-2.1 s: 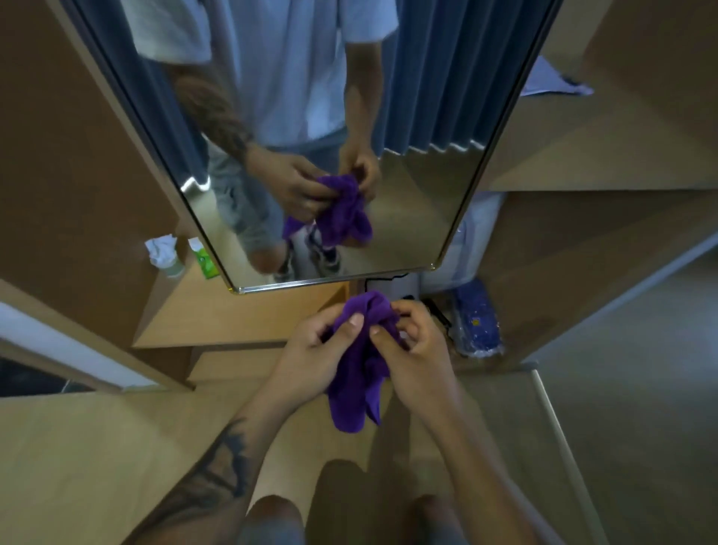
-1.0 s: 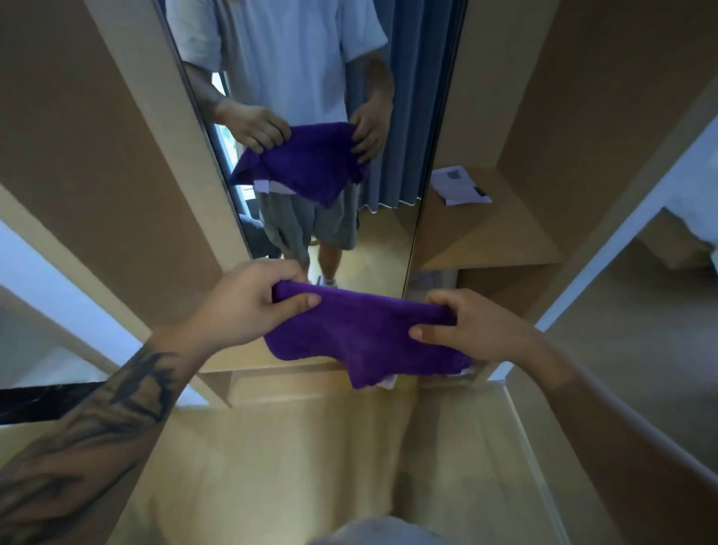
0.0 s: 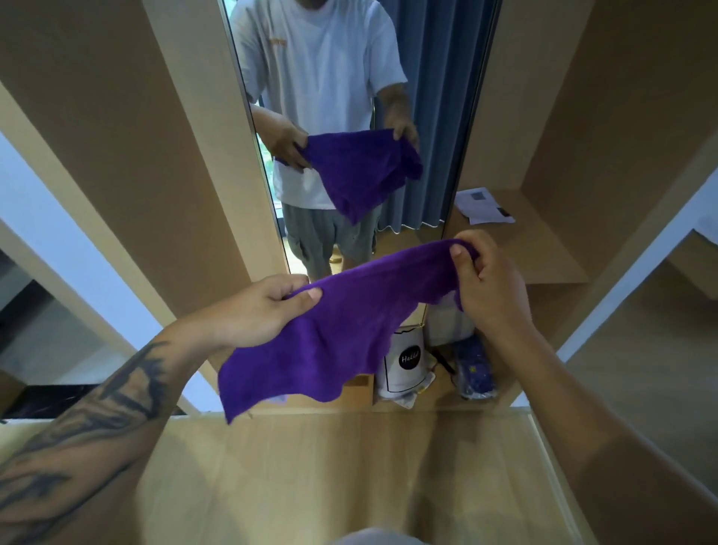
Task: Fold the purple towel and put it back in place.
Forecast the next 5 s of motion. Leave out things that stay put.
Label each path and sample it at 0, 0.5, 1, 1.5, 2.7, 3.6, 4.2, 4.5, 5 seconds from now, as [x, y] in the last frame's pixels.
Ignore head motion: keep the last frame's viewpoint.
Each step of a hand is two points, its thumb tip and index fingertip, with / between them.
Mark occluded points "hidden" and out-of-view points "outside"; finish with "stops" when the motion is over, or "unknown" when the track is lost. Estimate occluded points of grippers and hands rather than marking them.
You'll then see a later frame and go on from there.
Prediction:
purple towel: [342, 326] [376, 338] [382, 358] [390, 390] [388, 439] [370, 451] [374, 449] [366, 432] [368, 412]
left hand: [324, 287]/[300, 314] [340, 301]/[334, 331] [316, 327]/[306, 317] [323, 357]/[314, 346] [319, 411]/[310, 391] [301, 413]/[299, 398] [330, 404]/[337, 390] [312, 394]/[320, 376] [279, 391]/[288, 374]
right hand: [458, 245]/[449, 243] [444, 257]/[442, 259] [427, 307]/[445, 307] [449, 342]/[447, 344] [463, 424]/[476, 402] [448, 465]/[442, 429] [442, 452]/[449, 467] [444, 449]/[453, 441] [474, 394]/[474, 390]

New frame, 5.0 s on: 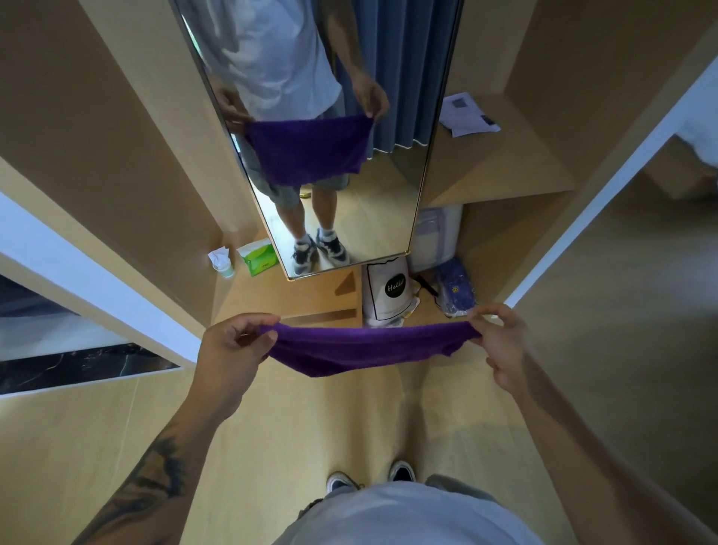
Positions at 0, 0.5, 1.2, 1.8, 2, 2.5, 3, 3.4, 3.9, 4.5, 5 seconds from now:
purple towel: [368, 345] [372, 309] [376, 322] [364, 308] [358, 317] [337, 334] [361, 348] [336, 354] [309, 361] [252, 329] [227, 307]
left hand: [272, 337]/[278, 319] [246, 304]/[252, 300] [311, 277]/[311, 290] [362, 285]/[360, 278] [348, 281]/[355, 276] [285, 265]/[283, 279] [332, 321]/[306, 294] [307, 326]/[305, 329] [281, 375]/[272, 359] [219, 330]/[207, 319] [217, 327]/[203, 306]
right hand: [471, 314]/[471, 310] [486, 283]/[480, 280] [432, 271]/[428, 285] [358, 342]/[345, 277] [384, 311]/[382, 271] [377, 310]/[367, 298] [398, 288]/[395, 286] [359, 350]/[358, 325] [332, 362]/[326, 347] [273, 301]/[277, 284] [239, 325]/[228, 294]

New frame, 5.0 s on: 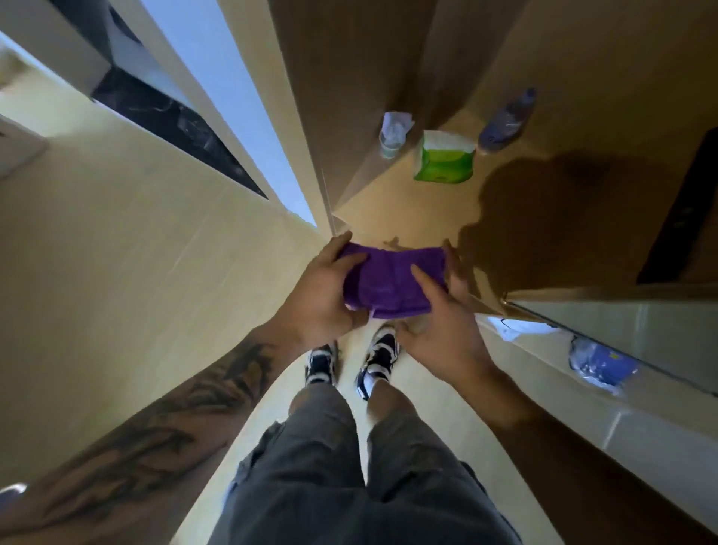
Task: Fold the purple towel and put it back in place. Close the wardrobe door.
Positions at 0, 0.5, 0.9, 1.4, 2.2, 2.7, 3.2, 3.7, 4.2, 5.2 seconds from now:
purple towel: [393, 281] [407, 229] [406, 234] [406, 234] [406, 234] [406, 234] hidden hidden hidden hidden
left hand: [368, 316]/[364, 260] [387, 229]/[386, 218] [379, 249]/[389, 213] [385, 247]/[399, 203] [595, 421]/[643, 306] unknown
right hand: [396, 329]/[409, 268] [418, 248]/[425, 228] [394, 257]/[422, 238] [399, 241]/[425, 211] [638, 456]/[691, 365] unknown

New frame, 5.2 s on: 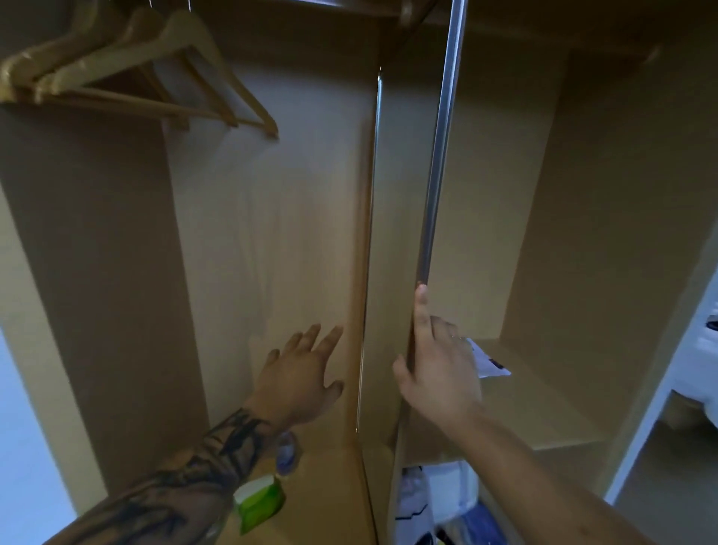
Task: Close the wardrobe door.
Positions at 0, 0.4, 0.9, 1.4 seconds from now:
full-length mirror door: [398, 281] [389, 271] [377, 268] [368, 284]
left hand: [345, 378]/[338, 317] [350, 353]/[339, 298] [374, 343]/[366, 289] [425, 354]/[409, 297]
right hand: [399, 357]/[432, 285] [392, 324]/[409, 264] [389, 327]/[404, 260] [422, 351]/[419, 290]

